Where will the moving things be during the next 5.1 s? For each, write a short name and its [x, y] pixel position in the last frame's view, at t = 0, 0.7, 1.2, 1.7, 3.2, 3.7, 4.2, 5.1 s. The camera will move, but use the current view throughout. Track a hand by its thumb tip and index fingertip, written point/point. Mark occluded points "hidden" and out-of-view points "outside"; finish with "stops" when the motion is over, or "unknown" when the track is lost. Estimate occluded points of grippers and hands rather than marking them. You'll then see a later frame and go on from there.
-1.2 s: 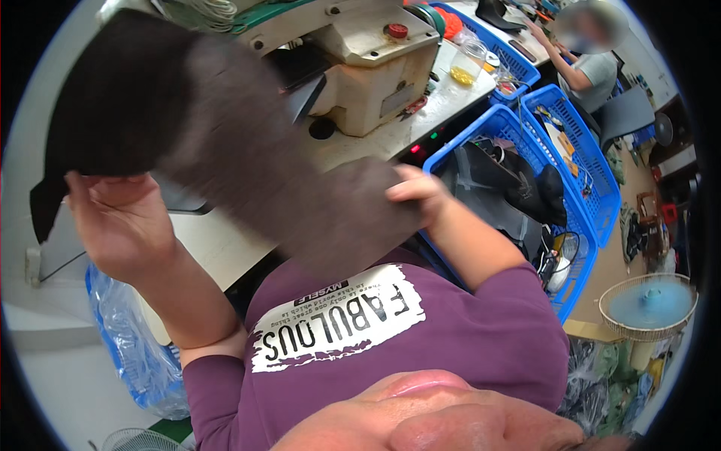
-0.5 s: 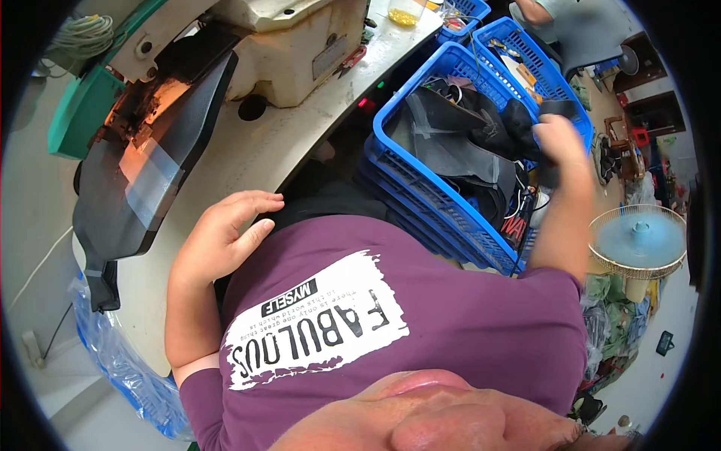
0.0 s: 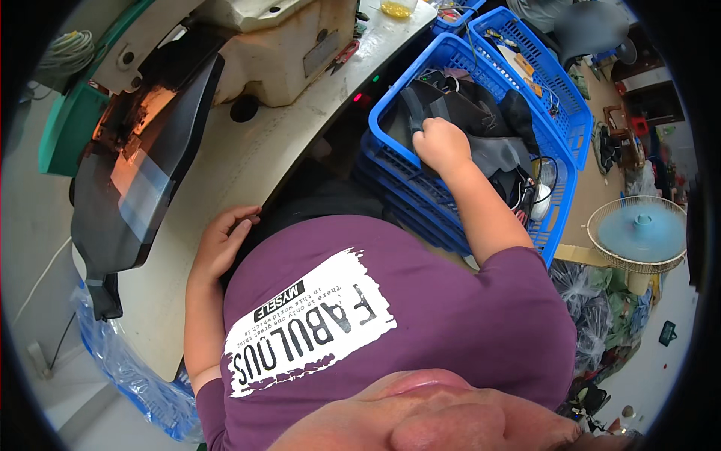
black leather boot panel: hidden hidden hidden hidden [94, 253] [69, 227] [93, 288] [103, 265]
left hand: [249, 223]/[256, 209] [240, 225]/[247, 211] [238, 222]/[246, 208] [154, 276]/[155, 266] [92, 201]/[84, 204] [56, 243]/[64, 237] [155, 282]/[152, 272] [141, 207]/[119, 178]
right hand: [420, 133]/[425, 135] [394, 122]/[395, 116] [420, 112]/[427, 87] [412, 110]/[424, 80] [312, 116]/[298, 94] [347, 102]/[336, 79] [195, 201]/[142, 203] [186, 190]/[144, 179]

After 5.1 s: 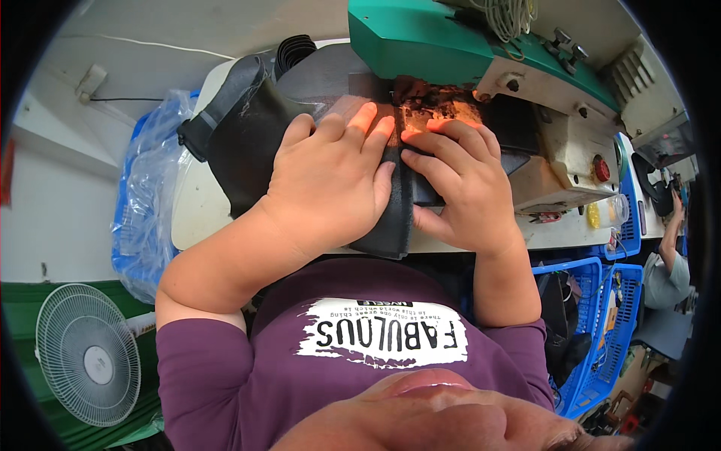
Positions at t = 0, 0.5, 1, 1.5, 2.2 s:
black leather boot panel: [287, 147] [293, 145] [302, 133] [293, 116] [265, 149]
left hand: [375, 163]/[385, 121] [390, 155]/[390, 118] [377, 136]/[367, 102] [371, 88]/[376, 75] [303, 113]/[331, 91]
right hand: [417, 201]/[410, 159] [425, 200]/[419, 168] [418, 206]/[433, 186] [407, 206]/[426, 177] [401, 207]/[417, 181]

